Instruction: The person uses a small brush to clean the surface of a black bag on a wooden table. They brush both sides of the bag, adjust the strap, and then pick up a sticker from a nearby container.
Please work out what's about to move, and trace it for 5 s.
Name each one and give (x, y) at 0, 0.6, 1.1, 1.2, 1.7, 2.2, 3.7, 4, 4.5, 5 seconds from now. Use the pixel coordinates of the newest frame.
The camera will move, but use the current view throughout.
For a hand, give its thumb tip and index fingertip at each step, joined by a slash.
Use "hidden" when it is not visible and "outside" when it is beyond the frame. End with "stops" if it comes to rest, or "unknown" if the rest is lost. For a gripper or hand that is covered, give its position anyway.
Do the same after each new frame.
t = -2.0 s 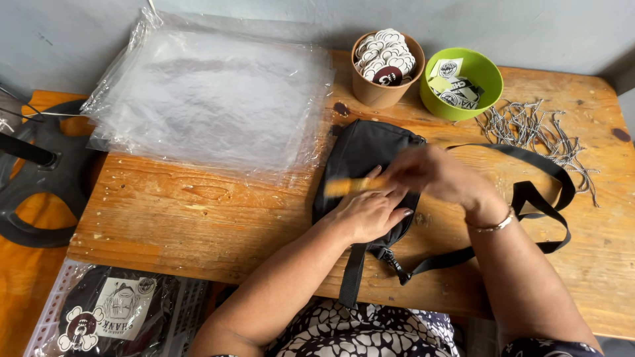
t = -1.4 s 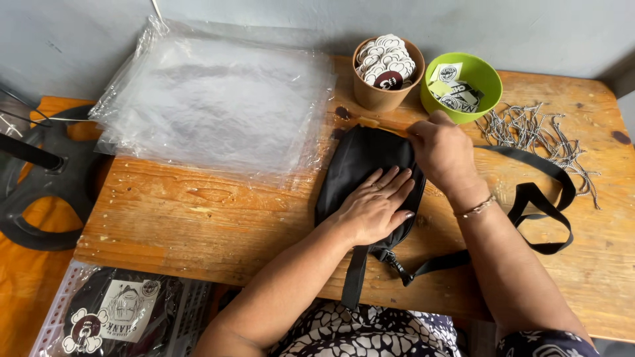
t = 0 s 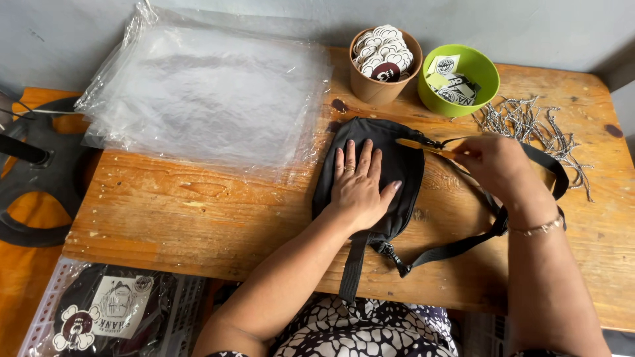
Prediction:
small orange brush: (435, 150) (385, 216) (482, 198) (491, 166) (419, 144) (396, 152) (448, 133) (437, 124) (413, 174) (402, 139)
left hand: (399, 181)/(378, 149) (394, 158)/(375, 150) (405, 177)/(374, 149) (411, 186)/(374, 147) (415, 193)/(374, 150) (414, 192)/(372, 152) (415, 184)/(366, 147) (424, 199)/(376, 146) (416, 191)/(367, 142) (412, 183)/(368, 147)
right hand: (456, 157)/(458, 157) (402, 216)/(402, 217) (490, 202)/(485, 199) (506, 174)/(506, 170) (438, 157)/(439, 149) (413, 163)/(410, 154) (453, 144)/(455, 136) (454, 143)/(457, 134) (441, 179)/(434, 168) (435, 156)/(418, 143)

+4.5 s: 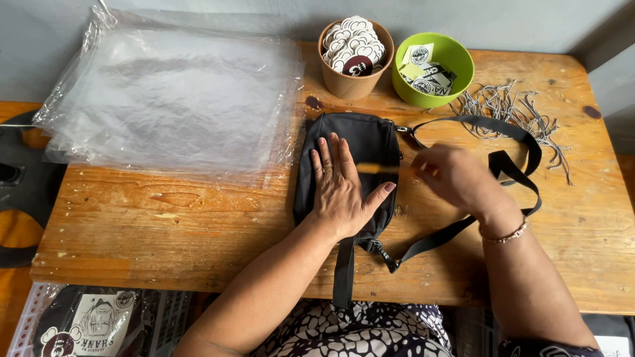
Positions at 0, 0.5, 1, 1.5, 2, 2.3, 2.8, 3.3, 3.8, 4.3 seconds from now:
small orange brush: (392, 170) (379, 135) (392, 149) (399, 200) (391, 145) (352, 146) (420, 138) (426, 147) (410, 135) (409, 174)
left hand: (393, 189)/(342, 141) (389, 181)/(344, 145) (383, 177)/(341, 141) (363, 166)/(339, 141) (365, 166)/(341, 141) (363, 169)/(331, 131) (373, 164)/(344, 140) (380, 165)/(349, 145) (381, 167)/(350, 147) (372, 164)/(347, 143)
right hand: (420, 174)/(413, 163) (412, 150)/(396, 138) (426, 159)/(407, 147) (441, 202)/(428, 204) (420, 157)/(407, 149) (374, 166)/(362, 150) (459, 152)/(438, 138) (460, 154)/(446, 145) (439, 145)/(428, 136) (438, 176)/(422, 171)

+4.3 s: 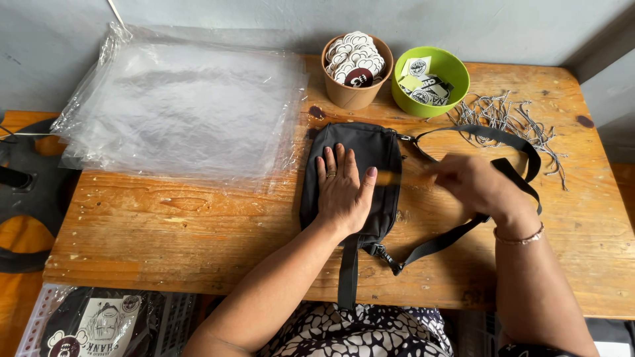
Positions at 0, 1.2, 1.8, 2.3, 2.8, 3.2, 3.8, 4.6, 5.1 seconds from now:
small orange brush: (409, 179) (399, 149) (338, 201) (366, 130) (332, 148) (342, 138) (393, 153) (406, 194) (441, 134)
left hand: (373, 170)/(349, 150) (325, 136)/(319, 134) (281, 136)/(316, 130) (283, 153)/(291, 128) (303, 155)/(291, 126) (316, 152)/(311, 124) (340, 141)/(325, 136) (365, 167)/(340, 141) (364, 172)/(340, 146)
right hand: (437, 182)/(421, 177) (426, 159)/(415, 150) (364, 197)/(341, 199) (392, 141)/(383, 134) (360, 148)/(345, 144) (367, 143)/(356, 136) (422, 166)/(409, 156) (444, 199)/(423, 192) (468, 157)/(461, 145)

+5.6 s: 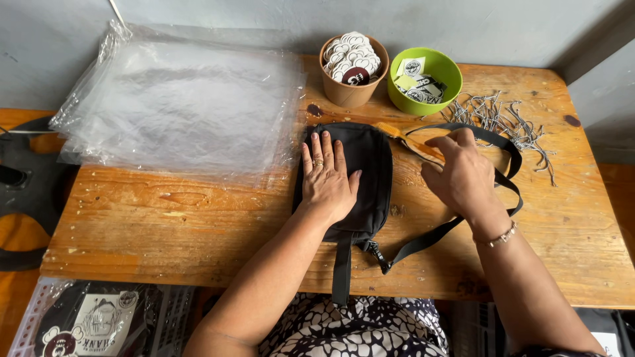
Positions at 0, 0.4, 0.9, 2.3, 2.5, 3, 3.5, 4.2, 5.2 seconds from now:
small orange brush: (412, 144) (473, 123) (410, 175) (397, 137) (398, 125) (435, 146) (383, 141) (390, 141) (371, 136)
left hand: (359, 172)/(337, 143) (359, 171)/(337, 141) (359, 172)/(338, 140) (363, 165)/(326, 128) (376, 168)/(334, 131) (378, 178)/(342, 141) stops
right hand: (425, 168)/(428, 146) (495, 149)/(502, 148) (425, 193)/(430, 185) (409, 137)/(411, 133) (403, 133)/(407, 130) (443, 149)/(446, 152) (402, 144)/(404, 140) (410, 145)/(412, 141) (398, 141)/(394, 134)

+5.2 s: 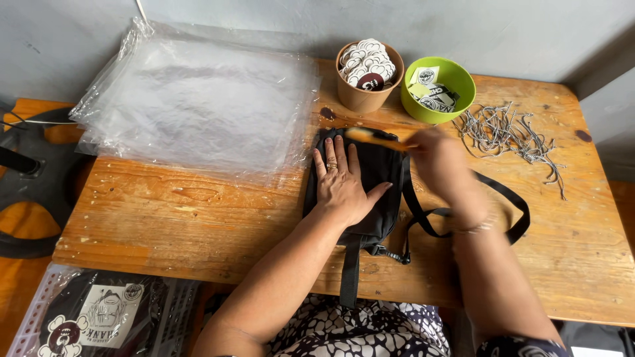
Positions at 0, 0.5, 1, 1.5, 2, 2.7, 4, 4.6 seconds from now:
small black bag with strap: (354, 184) (354, 185) (355, 184) (355, 184) (355, 185) (360, 185) (375, 176) (446, 112)
small orange brush: (382, 142) (422, 133) (445, 144) (427, 151) (442, 155) (391, 148) (436, 128) (545, 124)
left hand: (390, 183)/(352, 147) (388, 183)/(350, 145) (391, 185)/(352, 148) (391, 185)/(353, 148) (390, 183)/(352, 145) (381, 171)/(351, 147) (358, 144)/(360, 143) (346, 137)/(351, 147)
right hand: (409, 148)/(405, 142) (451, 149)/(446, 142) (467, 159)/(464, 153) (451, 158)/(449, 154) (460, 156)/(450, 155) (386, 161)/(412, 131) (429, 142)/(439, 138) (490, 137)/(522, 157)

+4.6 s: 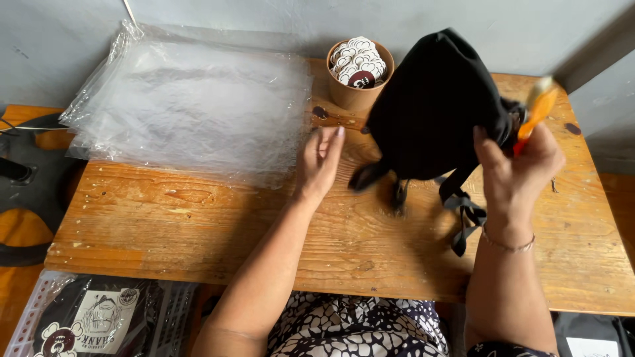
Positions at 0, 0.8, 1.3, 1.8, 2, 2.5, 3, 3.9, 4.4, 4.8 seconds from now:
small black bag with strap: (437, 107) (381, 164) (373, 167) (372, 169) (377, 177) (377, 176) (376, 174) (374, 168) (373, 163) (367, 160)
small orange brush: (533, 117) (413, 130) (388, 154) (362, 163) (415, 134) (404, 144) (379, 159) (376, 160) (380, 204) (396, 199)
left hand: (338, 135)/(343, 145) (353, 144)/(343, 126) (395, 196)/(349, 157) (381, 197)/(347, 164) (390, 203)/(359, 169) (391, 201)/(369, 176) (393, 201)/(368, 172) (374, 170)/(353, 153) (368, 169)/(343, 142) (380, 172)/(352, 150)
right hand: (480, 131)/(511, 150) (438, 154)/(435, 145) (410, 164)/(413, 161) (378, 173)/(383, 173) (429, 148)/(435, 148) (420, 157)/(424, 156) (399, 169)/(398, 166) (396, 172)/(401, 173) (391, 208)/(390, 204) (418, 200)/(424, 200)

